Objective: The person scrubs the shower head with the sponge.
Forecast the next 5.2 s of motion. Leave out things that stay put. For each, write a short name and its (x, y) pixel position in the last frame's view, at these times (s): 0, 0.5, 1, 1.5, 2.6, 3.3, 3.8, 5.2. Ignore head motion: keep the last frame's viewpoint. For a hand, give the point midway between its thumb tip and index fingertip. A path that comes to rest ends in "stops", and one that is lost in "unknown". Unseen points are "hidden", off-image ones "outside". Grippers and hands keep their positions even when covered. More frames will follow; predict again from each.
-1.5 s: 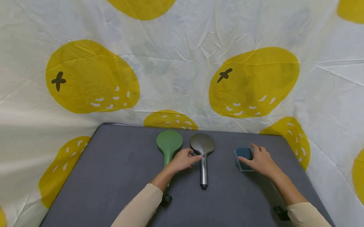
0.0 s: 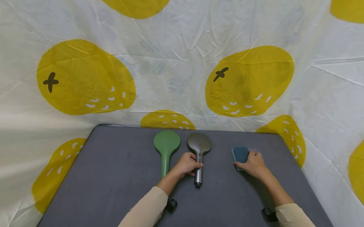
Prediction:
silver shower head: (200, 149) (199, 148) (199, 140) (198, 134) (207, 127) (204, 136) (201, 132) (195, 134)
blue sponge: (241, 156) (241, 155) (234, 145) (221, 137) (198, 133) (209, 106) (200, 123) (206, 111)
left hand: (204, 164) (204, 163) (203, 158) (200, 154) (206, 156) (204, 155) (203, 151) (197, 154)
right hand: (248, 158) (249, 157) (241, 147) (229, 140) (207, 136) (215, 109) (209, 127) (212, 114)

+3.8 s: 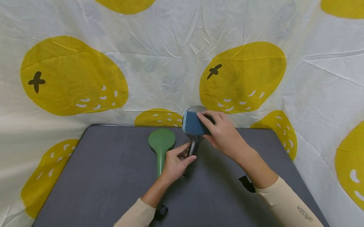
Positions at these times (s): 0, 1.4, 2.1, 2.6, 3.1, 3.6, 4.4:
silver shower head: (196, 131) (190, 133) (182, 122) (179, 126) (184, 130) (182, 127) (186, 129)
blue sponge: (195, 124) (200, 110) (185, 139) (192, 124) (202, 108) (196, 125) (186, 121)
left hand: (198, 150) (192, 153) (186, 146) (185, 147) (187, 151) (189, 148) (189, 147)
right hand: (204, 126) (206, 112) (193, 143) (199, 128) (208, 112) (204, 128) (194, 125)

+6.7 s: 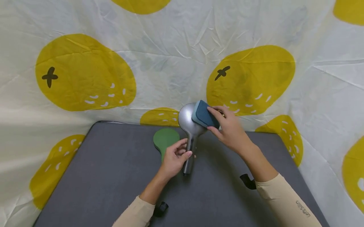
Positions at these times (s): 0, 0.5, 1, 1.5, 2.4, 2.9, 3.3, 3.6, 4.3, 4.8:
blue sponge: (205, 115) (196, 137) (205, 118) (210, 111) (197, 131) (197, 130) (197, 135) (200, 135) (204, 125) (199, 136)
right hand: (211, 119) (203, 143) (211, 122) (214, 115) (205, 135) (205, 135) (205, 139) (209, 138) (213, 129) (208, 140)

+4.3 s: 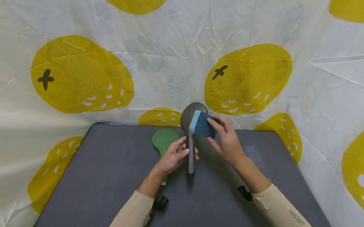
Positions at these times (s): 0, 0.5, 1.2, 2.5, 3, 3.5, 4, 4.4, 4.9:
silver shower head: (192, 125) (194, 120) (195, 129) (196, 129) (195, 127) (194, 125) (197, 131) (197, 133) (198, 136)
blue sponge: (202, 124) (197, 135) (214, 107) (218, 114) (219, 115) (220, 119) (219, 118) (221, 125) (219, 120)
left hand: (196, 144) (197, 142) (195, 148) (195, 147) (193, 146) (189, 143) (187, 145) stops
right hand: (211, 128) (206, 139) (221, 113) (225, 118) (227, 118) (227, 123) (228, 120) (229, 125) (226, 122)

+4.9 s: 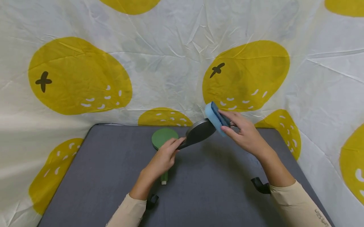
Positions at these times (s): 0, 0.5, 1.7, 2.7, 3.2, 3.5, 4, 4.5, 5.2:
silver shower head: (197, 134) (198, 134) (199, 137) (210, 129) (201, 137) (200, 138) (206, 125) (200, 133) (208, 123)
blue sponge: (217, 118) (221, 120) (216, 117) (197, 134) (208, 120) (207, 123) (195, 134) (209, 118) (195, 131)
right hand: (224, 120) (227, 121) (218, 123) (200, 141) (211, 127) (209, 130) (199, 141) (212, 124) (198, 137)

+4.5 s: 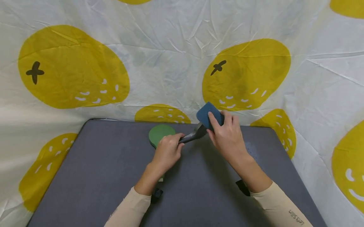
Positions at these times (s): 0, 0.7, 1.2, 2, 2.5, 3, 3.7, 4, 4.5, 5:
silver shower head: (199, 132) (208, 122) (201, 129) (192, 115) (178, 117) (176, 117) (176, 124) (179, 127) (183, 128) (179, 128)
blue sponge: (209, 117) (195, 130) (211, 111) (203, 128) (208, 132) (216, 134) (218, 139) (217, 139) (206, 137) (201, 136)
left hand: (187, 141) (190, 141) (193, 137) (193, 138) (185, 134) (180, 133) (177, 129) (178, 132) (179, 128) (179, 125)
right hand: (212, 122) (198, 135) (215, 118) (207, 135) (213, 139) (223, 140) (224, 143) (224, 144) (214, 140) (207, 140)

